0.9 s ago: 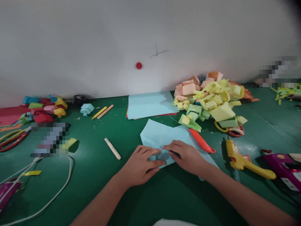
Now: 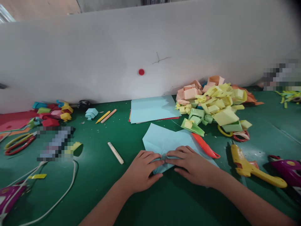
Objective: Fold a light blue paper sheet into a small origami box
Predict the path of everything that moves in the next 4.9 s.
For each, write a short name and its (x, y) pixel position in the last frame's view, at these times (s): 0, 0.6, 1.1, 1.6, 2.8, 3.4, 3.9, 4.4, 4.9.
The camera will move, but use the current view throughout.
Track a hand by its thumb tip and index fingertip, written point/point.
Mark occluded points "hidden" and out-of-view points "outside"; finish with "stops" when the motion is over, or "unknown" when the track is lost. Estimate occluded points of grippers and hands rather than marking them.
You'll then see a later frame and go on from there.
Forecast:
left hand: (161, 174)/(165, 163) (158, 178)/(162, 168) (154, 174)/(159, 174) (149, 188)/(161, 173) (149, 198)/(165, 173) (150, 198)/(164, 173) (149, 197)/(166, 174) (146, 195)/(165, 174) (145, 192)/(165, 174)
right hand: (177, 169)/(164, 163) (178, 170)/(166, 162) (179, 170)/(166, 162) (177, 170)/(163, 158) (171, 171)/(164, 153) (166, 197)/(156, 170) (165, 194)/(160, 167) stops

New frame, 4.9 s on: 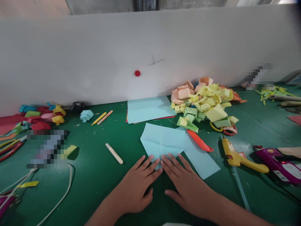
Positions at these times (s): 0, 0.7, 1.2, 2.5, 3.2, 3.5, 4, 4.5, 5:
light blue origami paper: (162, 143) (162, 144) (162, 143) (168, 157) (168, 155) (167, 154) (164, 154) (163, 154) (162, 152)
left hand: (146, 190)/(165, 170) (147, 189)/(165, 171) (148, 187)/(165, 171) (146, 169)/(152, 162) (161, 179)/(161, 158) (162, 179)/(162, 158) (163, 184)/(165, 160) unknown
right hand: (167, 189)/(159, 164) (182, 166)/(170, 158) (189, 162)/(179, 151) (196, 174)/(182, 165) (189, 172)/(182, 171) (178, 166)/(168, 156) (166, 154)/(166, 151) (164, 148)/(162, 149) (167, 143)/(164, 143)

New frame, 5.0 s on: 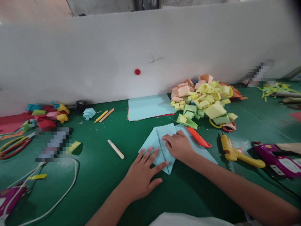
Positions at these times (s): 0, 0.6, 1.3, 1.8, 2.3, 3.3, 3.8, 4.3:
left hand: (161, 179)/(168, 163) (160, 182)/(172, 169) stops
right hand: (167, 140)/(163, 140) (166, 138)/(163, 138) (165, 138)/(162, 138) (177, 159)/(168, 152) (173, 165)/(166, 155) (175, 172)/(166, 154) (179, 177)/(168, 163) (188, 149)/(179, 142)

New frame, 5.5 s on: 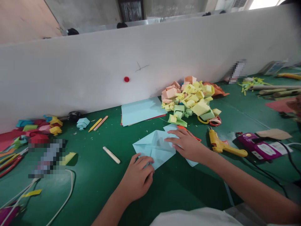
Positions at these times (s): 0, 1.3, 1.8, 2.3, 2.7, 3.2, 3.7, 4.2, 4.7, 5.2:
light blue origami paper: (155, 149) (148, 150) (148, 146) (150, 151) (150, 150) (151, 151) (152, 151) (152, 151) (150, 145) (151, 142)
left hand: (150, 172)/(153, 176) (146, 165)/(150, 161) (157, 174)/(160, 162) (152, 172)/(150, 156) (152, 169)/(153, 161) (155, 173)/(157, 162) (160, 179)/(160, 161) (164, 177)/(159, 159) (154, 163)/(155, 160) (149, 158)/(150, 161)
right hand: (174, 144)/(164, 141) (157, 153)/(151, 147) (158, 154)/(151, 147) (158, 152)/(155, 154) (159, 151)/(155, 153) (161, 151)/(158, 155) (161, 155)/(158, 157) (160, 155)/(158, 157) (164, 158)/(158, 158) (167, 168)/(155, 155)

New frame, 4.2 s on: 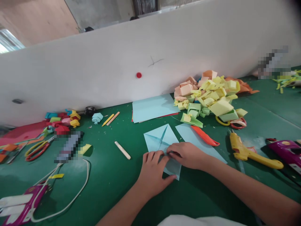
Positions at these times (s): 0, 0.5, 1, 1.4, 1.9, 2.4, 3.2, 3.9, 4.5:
light blue origami paper: (163, 149) (161, 143) (162, 140) (162, 140) (162, 140) (162, 140) (162, 140) (158, 137) (161, 139)
left hand: (175, 178)/(170, 159) (164, 162)/(166, 158) (159, 156)/(160, 159) (159, 156)/(160, 159) (159, 156)/(159, 159) (158, 155)/(159, 159) (157, 154)/(158, 156) (155, 156)/(158, 157) (152, 154)/(156, 149)
right hand: (171, 154)/(168, 156) (176, 158)/(168, 157) (179, 168)/(166, 154) (171, 164)/(164, 150) (176, 159)/(166, 148) (177, 157)/(180, 156) (175, 151)/(172, 145) (173, 151)/(171, 153) (173, 148)/(165, 139)

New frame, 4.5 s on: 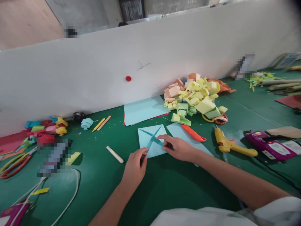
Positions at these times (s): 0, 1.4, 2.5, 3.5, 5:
left hand: (145, 156)/(149, 150) (145, 157)/(151, 153) (143, 158)/(145, 161) (142, 158)/(144, 160) (139, 163)/(146, 162)
right hand: (165, 148)/(157, 140) (163, 152)/(156, 148) (163, 156)/(156, 145) (163, 155)/(157, 146) (183, 179)/(163, 167)

